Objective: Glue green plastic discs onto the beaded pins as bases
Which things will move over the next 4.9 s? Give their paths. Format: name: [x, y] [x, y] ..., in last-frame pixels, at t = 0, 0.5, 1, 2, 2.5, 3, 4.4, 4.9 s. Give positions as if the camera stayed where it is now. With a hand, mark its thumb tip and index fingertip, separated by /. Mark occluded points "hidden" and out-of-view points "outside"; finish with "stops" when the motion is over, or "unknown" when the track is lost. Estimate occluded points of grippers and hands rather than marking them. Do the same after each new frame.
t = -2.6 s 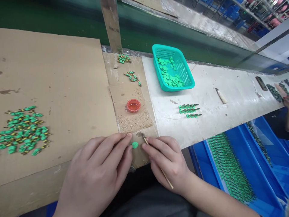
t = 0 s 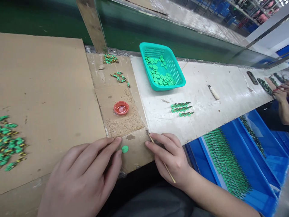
wooden glue applicator stick: [161, 157] [175, 101] [139, 87] [163, 129] [166, 145] [157, 171] [137, 90] [142, 91]
right hand: [158, 149]/[147, 144] [144, 110]/[143, 115] [118, 99]/[127, 112] [130, 131]/[133, 138] [134, 142]/[131, 148] [128, 159]/[124, 165] [115, 102]/[123, 113] [117, 104]/[124, 117]

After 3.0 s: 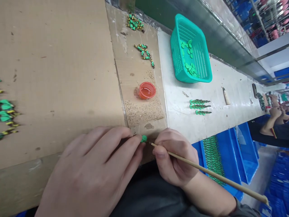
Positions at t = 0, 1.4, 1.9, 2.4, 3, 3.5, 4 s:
wooden glue applicator stick: [204, 170] [190, 69] [208, 71] [217, 150] [203, 164] [200, 162] [178, 163]
right hand: [157, 150]/[156, 156] [154, 79]/[159, 96] [162, 81]/[166, 100] [165, 131]/[164, 139] [159, 146]/[157, 154] [158, 146]/[155, 154] [169, 142]/[162, 142]

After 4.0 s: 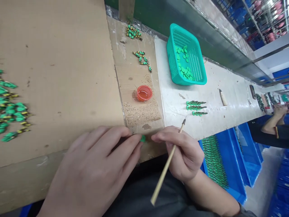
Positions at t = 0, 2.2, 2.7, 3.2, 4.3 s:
wooden glue applicator stick: [170, 159] [158, 144] [162, 141] [160, 139] [190, 118]
right hand: [163, 140]/[155, 140] [151, 148]/[153, 147] [154, 146]/[160, 145] [156, 141]/[154, 142] [189, 132]/[181, 133]

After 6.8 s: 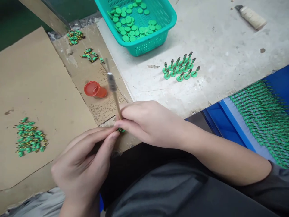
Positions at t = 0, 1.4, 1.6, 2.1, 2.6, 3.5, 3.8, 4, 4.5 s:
wooden glue applicator stick: [115, 96] [124, 103] [120, 109] [121, 115] [120, 139] [140, 94] [135, 99] [138, 97] [128, 117]
green plastic disc: [122, 130] [122, 129] [120, 129] hidden hidden [102, 162] [116, 130] [121, 127] [122, 128]
green and gold beaded pin: [120, 130] [119, 128] hidden hidden hidden [65, 178] [102, 136] [111, 133] [115, 131]
left hand: [116, 133]/[117, 132] [115, 133]/[118, 130] [116, 133]/[118, 130] [116, 136]/[118, 133] [116, 137]/[119, 134] [49, 179]/[73, 164] [97, 143]/[106, 140] [106, 141]/[110, 134] [114, 134]/[116, 133]
right hand: [113, 122]/[125, 130] [115, 122]/[117, 132] [116, 128]/[119, 136] [114, 131]/[117, 137] [118, 134]/[117, 140] [117, 117]/[125, 122] [116, 123]/[125, 127] [116, 121]/[124, 127] [111, 136]/[116, 139]

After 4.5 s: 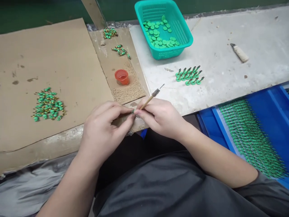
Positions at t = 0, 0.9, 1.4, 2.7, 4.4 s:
wooden glue applicator stick: [149, 100] [146, 105] [200, 116] [230, 122] [233, 100]
left hand: [132, 113]/[133, 113] [132, 113]/[132, 115] [133, 116]/[130, 114] [198, 89]/[186, 93] [178, 12]/[168, 10]
right hand: [135, 111]/[135, 116] [131, 112]/[133, 116] [179, 121]/[176, 128] [219, 124]/[213, 132] [221, 87]/[215, 100]

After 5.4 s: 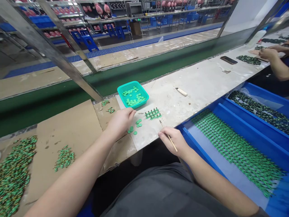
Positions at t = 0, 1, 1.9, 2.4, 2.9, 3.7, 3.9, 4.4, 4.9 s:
wooden glue applicator stick: [169, 137] [146, 141] [128, 155] [122, 183] [129, 156] [135, 137] [128, 127] [111, 116] [109, 116]
green plastic disc: hidden hidden [104, 162] [115, 153] [124, 146] [118, 150] [117, 150] [122, 150] [123, 150]
left hand: [136, 115]/[133, 118] [120, 149]/[122, 151] [102, 162]/[100, 156] unknown
right hand: [158, 133]/[159, 140] [138, 137]/[137, 140] [116, 158]/[115, 158] [79, 180]/[94, 189] unknown

